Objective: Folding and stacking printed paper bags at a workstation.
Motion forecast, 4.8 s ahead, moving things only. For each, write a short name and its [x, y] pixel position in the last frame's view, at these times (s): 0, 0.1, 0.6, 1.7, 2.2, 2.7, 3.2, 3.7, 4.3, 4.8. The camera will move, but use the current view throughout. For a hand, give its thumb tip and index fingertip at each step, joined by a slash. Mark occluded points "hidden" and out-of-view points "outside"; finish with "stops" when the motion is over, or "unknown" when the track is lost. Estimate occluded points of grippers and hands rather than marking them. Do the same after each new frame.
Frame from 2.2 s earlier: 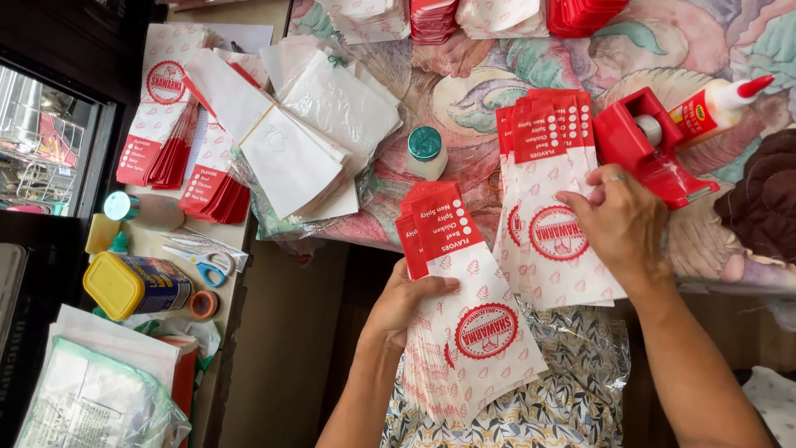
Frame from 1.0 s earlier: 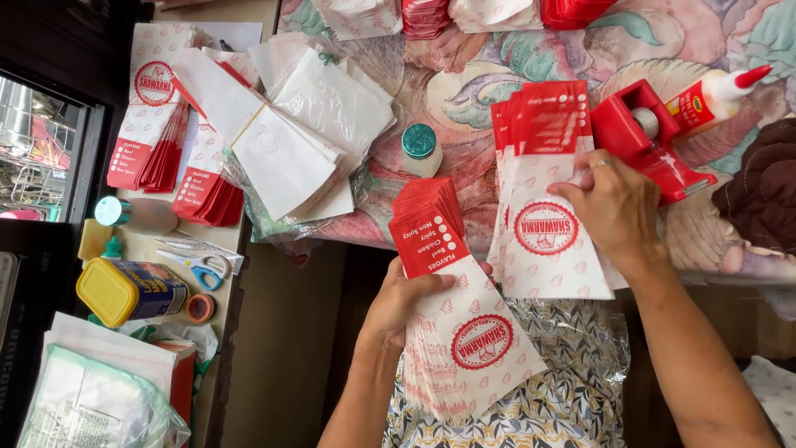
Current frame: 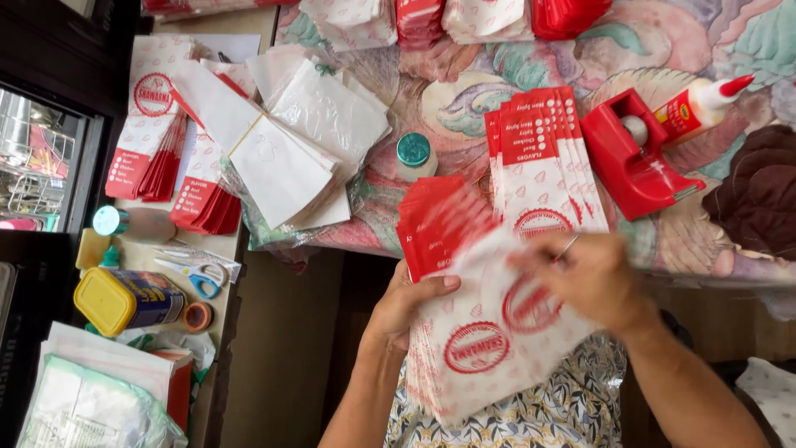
fanned bunch of red and white shawarma bags: [458, 317] [455, 309] [454, 317] [467, 305] [462, 307] [462, 307] [458, 303] [456, 314] [465, 301] [468, 324]
left hand: [457, 284]/[458, 257] [451, 293]/[459, 262] [459, 282]/[461, 258] [464, 281]/[462, 259] [458, 282]/[452, 256] [454, 283]/[455, 258] [456, 284]/[461, 252] [458, 265]/[461, 244] [467, 272]/[465, 248] [458, 285]/[474, 258]
right hand: [515, 262]/[528, 250] [541, 221]/[555, 210] [523, 270]/[530, 258] [512, 278]/[526, 250] [541, 209]/[568, 192] [541, 193]/[568, 177] [542, 218]/[555, 207] [513, 272]/[522, 257] [505, 304]/[522, 271] [555, 206]/[589, 187]

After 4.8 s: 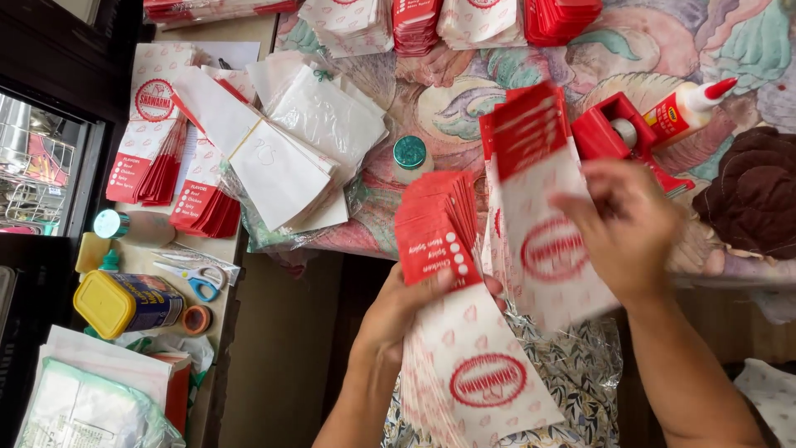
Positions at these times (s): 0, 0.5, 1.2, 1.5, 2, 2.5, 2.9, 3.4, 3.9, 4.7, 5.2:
fanned bunch of red and white shawarma bags: [465, 317] [458, 303] [454, 303] [457, 305] [451, 296] [460, 288] [461, 301] [459, 298] [460, 301] [462, 297] [451, 294]
left hand: [456, 279]/[471, 253] [467, 267]/[461, 239] [457, 258]/[458, 238] [452, 272]/[453, 249] [450, 269]/[465, 241] [460, 257]/[459, 237] [455, 270]/[454, 246] [454, 272]/[462, 248] [463, 254]/[462, 238] [455, 276]/[458, 246] [454, 265]/[463, 237]
right hand: [550, 203]/[583, 184] [501, 293]/[520, 280] [504, 283]/[518, 266] [546, 195]/[569, 179] [549, 214]/[558, 203] [501, 288]/[519, 269] [544, 200]/[573, 187] [553, 207]/[566, 202] [532, 255]/[543, 241] [548, 200]/[570, 186] [549, 229]/[564, 216]

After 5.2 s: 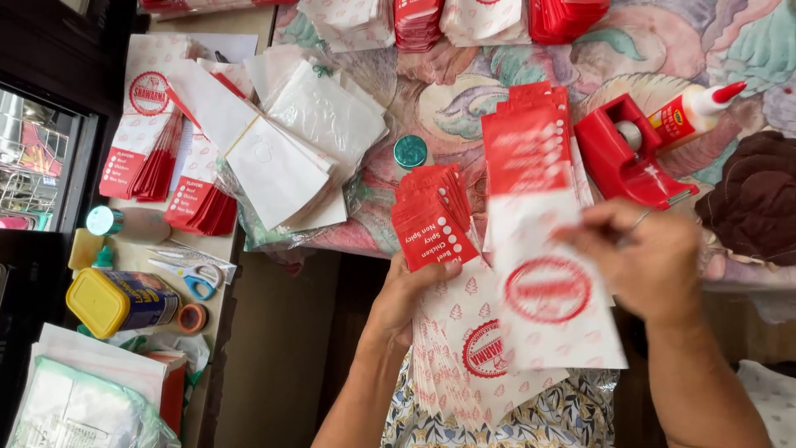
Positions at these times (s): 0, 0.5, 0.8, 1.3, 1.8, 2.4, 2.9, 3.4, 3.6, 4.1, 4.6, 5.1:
fanned bunch of red and white shawarma bags: [454, 301] [472, 300] [460, 309] [470, 295] [464, 303] [466, 302] [459, 302] [456, 305] [460, 302] [462, 309] [473, 298] [464, 293]
left hand: [459, 272]/[468, 243] [469, 270]/[467, 250] [465, 284]/[462, 262] [480, 263]/[468, 249] [462, 277]/[452, 255] [463, 272]/[455, 253] [459, 274]/[453, 255] [452, 273]/[455, 253] [458, 272]/[450, 254] [464, 283]/[464, 260] [482, 265]/[468, 249] [467, 267]/[457, 251]
right hand: [555, 237]/[571, 224] [508, 299]/[523, 274] [569, 209]/[581, 206] [510, 269]/[519, 267] [537, 229]/[556, 226] [531, 239]/[560, 219] [553, 200]/[584, 190] [561, 208]/[577, 203] [544, 223]/[567, 215] [556, 231]/[573, 222] [496, 275]/[508, 272] [543, 223]/[567, 219]

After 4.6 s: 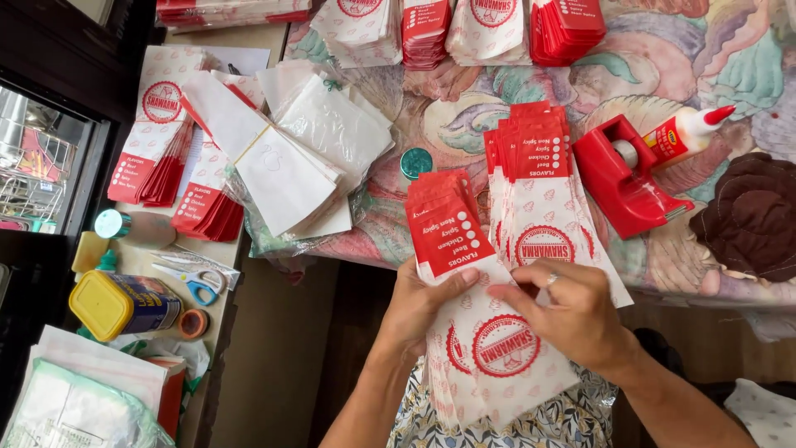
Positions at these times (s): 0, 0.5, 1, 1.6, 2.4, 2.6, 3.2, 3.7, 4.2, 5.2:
fanned bunch of red and white shawarma bags: [475, 302] [466, 298] [471, 299] [468, 294] [459, 290] [458, 294] [461, 291] [465, 292] [459, 302] [459, 290]
left hand: [484, 269]/[470, 254] [469, 271]/[459, 256] [469, 268]/[464, 255] [482, 267]/[468, 253] [467, 264]/[464, 252] [464, 268]/[457, 258] [463, 268]/[453, 257] [459, 265]/[448, 254] [471, 264]/[462, 253] [463, 266]/[455, 253]
right hand: [498, 280]/[509, 276] [543, 230]/[566, 226] [514, 294]/[527, 282] [496, 288]/[515, 279] [542, 241]/[555, 238] [554, 210]/[586, 196] [557, 215]/[586, 199] [557, 222]/[570, 213] [522, 269]/[540, 252] [550, 229]/[582, 211]

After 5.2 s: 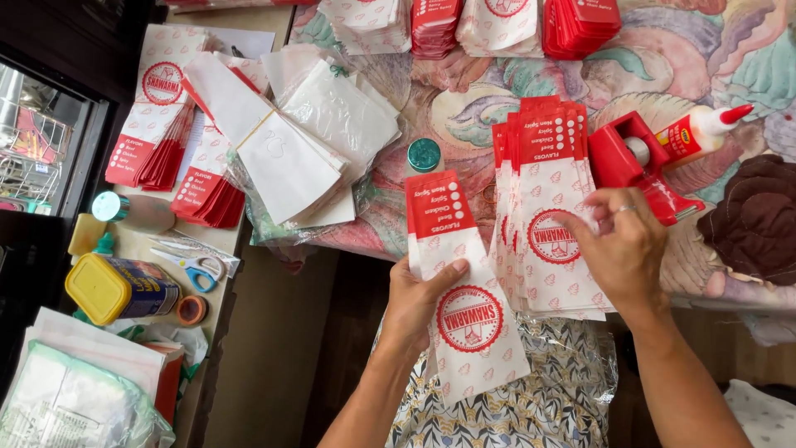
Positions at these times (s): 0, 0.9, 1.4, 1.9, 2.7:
loose pile of red and white shawarma bags: [545, 208] [545, 208] [517, 220] [535, 217] [537, 215]
left hand: [465, 263]/[457, 249] [496, 256]/[484, 225] [509, 256]/[508, 223] [523, 242]/[503, 203] [540, 233]/[514, 218]
right hand: [553, 228]/[585, 210] [552, 264]/[564, 257] unknown

